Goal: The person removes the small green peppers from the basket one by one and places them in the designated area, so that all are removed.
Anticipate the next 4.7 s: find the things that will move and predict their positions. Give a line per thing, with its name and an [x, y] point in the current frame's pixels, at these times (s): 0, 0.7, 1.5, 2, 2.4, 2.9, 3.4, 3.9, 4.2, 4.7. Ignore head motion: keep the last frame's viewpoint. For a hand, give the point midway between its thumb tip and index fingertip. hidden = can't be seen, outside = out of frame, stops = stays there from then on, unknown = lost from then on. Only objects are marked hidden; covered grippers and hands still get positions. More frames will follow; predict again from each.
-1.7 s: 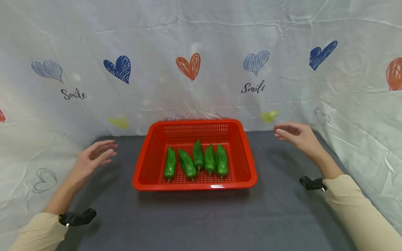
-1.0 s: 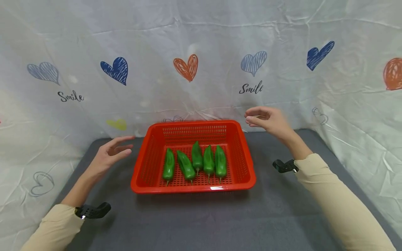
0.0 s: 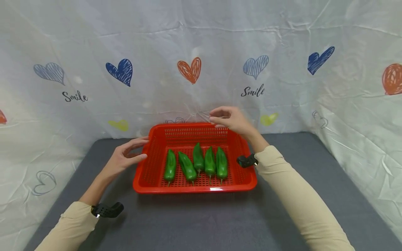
right hand: [209, 118] [198, 127] [190, 135] [182, 138] [175, 144] [172, 149] [173, 154] [173, 157] [173, 157] [172, 154]

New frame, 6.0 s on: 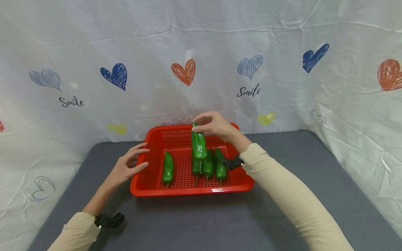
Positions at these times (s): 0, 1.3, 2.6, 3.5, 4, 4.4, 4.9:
small green pepper: [199, 143] [240, 136] [257, 143] [253, 151] stops
right hand: [191, 127] [235, 119] [253, 128] [249, 137] [248, 138] [253, 135] [259, 127]

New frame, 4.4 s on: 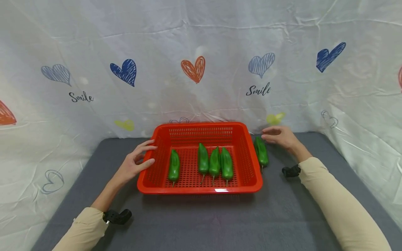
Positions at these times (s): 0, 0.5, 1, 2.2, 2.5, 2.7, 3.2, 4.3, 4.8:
right hand: [262, 135] [268, 127] [257, 120] [210, 113] [198, 117] [193, 120] [180, 128] [169, 149] [169, 154]

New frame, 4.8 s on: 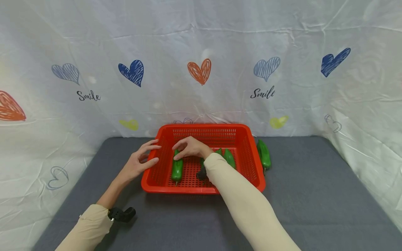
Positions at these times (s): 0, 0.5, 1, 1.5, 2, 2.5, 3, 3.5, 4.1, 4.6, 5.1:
small green pepper: [177, 167] [177, 166] [176, 163] [178, 157] [185, 153] [191, 145] [198, 140] [209, 136] [227, 135] [242, 135] [257, 136]
right hand: [172, 154] [172, 153] [171, 150] [173, 144] [180, 138] [185, 129] [192, 124] [204, 120] [220, 118] [236, 117] [253, 118]

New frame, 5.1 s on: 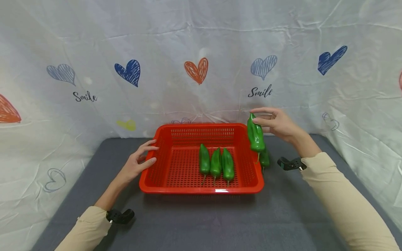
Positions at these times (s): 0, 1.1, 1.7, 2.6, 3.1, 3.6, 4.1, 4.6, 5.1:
small green pepper: [255, 135] [276, 149] [277, 151] [274, 154] stops
right hand: [250, 117] [273, 132] [274, 136] [271, 141] [277, 141] [281, 139] [276, 134] [266, 127] [249, 120]

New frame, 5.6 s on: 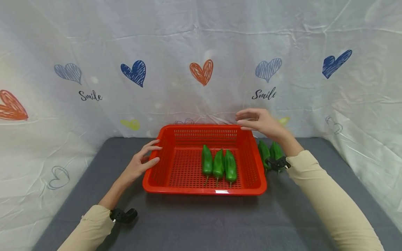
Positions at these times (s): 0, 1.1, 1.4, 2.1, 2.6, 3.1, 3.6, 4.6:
small green pepper: [207, 160] [207, 160] [207, 160] [207, 160] [207, 160] [207, 163] [206, 162] [201, 153]
right hand: [236, 120] [206, 127] [203, 130] [200, 140] [198, 145] [199, 148] [198, 147] [196, 137]

